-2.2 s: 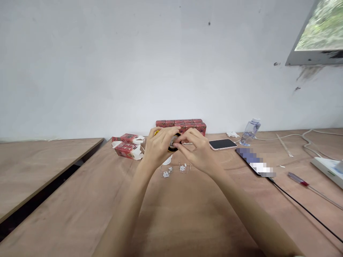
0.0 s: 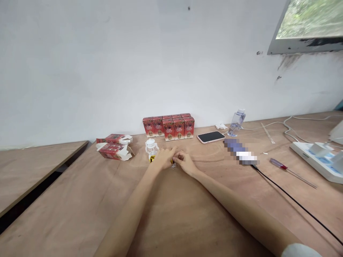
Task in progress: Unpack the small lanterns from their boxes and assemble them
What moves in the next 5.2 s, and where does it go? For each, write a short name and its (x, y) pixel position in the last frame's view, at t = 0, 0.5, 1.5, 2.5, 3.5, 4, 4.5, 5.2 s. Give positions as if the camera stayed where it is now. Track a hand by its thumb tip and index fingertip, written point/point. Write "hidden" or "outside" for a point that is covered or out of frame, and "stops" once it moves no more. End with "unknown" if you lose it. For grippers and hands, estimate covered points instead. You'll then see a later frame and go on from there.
gold mini lantern: (159, 159) (158, 159) (158, 159) (158, 158) (163, 145) hidden hidden (171, 146)
left hand: (170, 160)/(177, 149) (170, 160)/(176, 150) (170, 158)/(176, 153) (172, 158)/(176, 156) (182, 151)/(181, 147) unknown
right hand: (172, 158)/(173, 160) (172, 158)/(173, 158) (175, 161)/(174, 161) (176, 160)/(176, 162) (172, 169)/(173, 161) (171, 172)/(174, 162) (171, 171)/(173, 162) (182, 158)/(186, 155)

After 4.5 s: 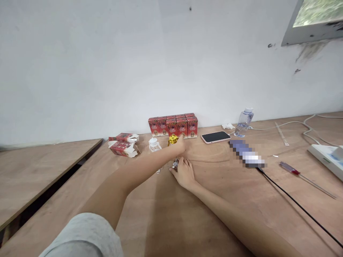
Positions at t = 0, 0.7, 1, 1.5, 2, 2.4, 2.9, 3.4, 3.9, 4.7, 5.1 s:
gold mini lantern: hidden hidden hidden hidden hidden hidden hidden hidden hidden (193, 152) (192, 145)
red lantern box: (172, 128) (172, 128) (172, 127) (170, 117) (173, 167) (175, 167) (177, 169) (174, 170) (172, 173) (224, 140) (217, 141)
right hand: (172, 169)/(175, 160) (183, 157)/(187, 154) (184, 156)/(188, 154) (193, 149)/(194, 149) (189, 163)/(187, 155) (194, 159)/(187, 159) (195, 158)/(186, 157) (191, 163)/(184, 159) (187, 168)/(184, 161) (230, 147)/(222, 145) (227, 146)/(220, 145)

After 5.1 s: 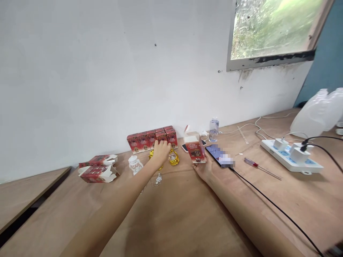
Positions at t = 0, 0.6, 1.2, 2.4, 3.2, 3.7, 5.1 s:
red lantern box: (195, 150) (193, 147) (193, 150) (174, 175) (173, 170) (174, 170) (171, 173)
left hand: (167, 148)/(169, 149) (179, 161)/(180, 157) (186, 165)/(183, 158) (163, 197)/(159, 200) (165, 197)/(165, 193) (164, 196)/(164, 189) (142, 194)/(146, 194)
right hand: (204, 153)/(198, 153) (194, 159)/(189, 155) (192, 162)/(186, 161) (169, 195)/(165, 187) (172, 187)/(167, 181) (174, 182)/(167, 180) (170, 188)/(168, 183)

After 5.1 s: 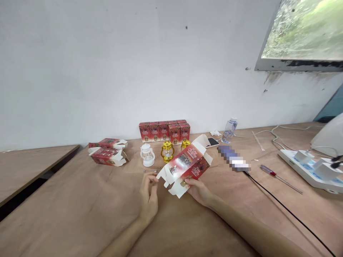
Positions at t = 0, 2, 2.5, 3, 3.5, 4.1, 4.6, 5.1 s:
gold mini lantern: (185, 145) (185, 145) (185, 145) (185, 145) (185, 145) (184, 151) (164, 187) (157, 180)
red lantern box: (185, 166) (86, 175) (84, 172) (82, 169) stops
empty red lantern box: (108, 157) (108, 157) (108, 157) (109, 152) (113, 152) stops
left hand: (154, 183)/(158, 183) (101, 173)/(99, 179) unknown
right hand: (184, 181)/(181, 176) (182, 176)/(177, 181) (183, 176)/(178, 179) (183, 176)/(179, 180) (184, 175)/(183, 175) (184, 154)/(181, 150) (167, 195)/(170, 181) (175, 179)/(178, 183)

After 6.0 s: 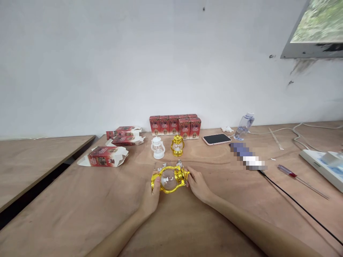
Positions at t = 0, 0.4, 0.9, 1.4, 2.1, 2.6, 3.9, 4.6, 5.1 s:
gold mini lantern: (169, 178) (171, 180) (169, 179) (171, 181) (171, 181) (175, 185) (157, 183) (163, 188) (159, 182)
thin wire lantern handle: hidden hidden hidden hidden (187, 176) (191, 172) (190, 160) (191, 163) (191, 163)
white battery cover: hidden hidden hidden hidden hidden hidden (155, 184) (171, 192) (167, 183)
right hand: (185, 171)/(188, 180) (184, 172)/(186, 181) (183, 173)/(186, 182) (185, 181)/(188, 187) (186, 170)/(186, 176) (189, 168)/(192, 178) (189, 164)/(190, 161) (175, 195)/(172, 195) (187, 174)/(185, 176)

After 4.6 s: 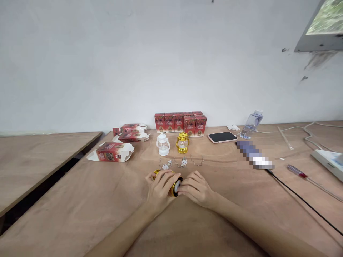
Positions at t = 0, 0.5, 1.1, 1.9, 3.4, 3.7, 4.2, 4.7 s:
white battery cover: (177, 187) (173, 179) (174, 180) (177, 187) (194, 162) stops
left hand: (179, 186)/(180, 176) (172, 179)/(173, 170) (173, 180)/(174, 170) (177, 184)/(181, 176) (176, 181)/(175, 170) (177, 182)/(178, 172) (176, 183)/(180, 175) (178, 183)/(180, 174)
right hand: (181, 190)/(178, 191) (192, 170)/(191, 173) (199, 158)/(198, 159) (181, 184)/(181, 186) (197, 160)/(196, 162) (180, 185)/(179, 186) stops

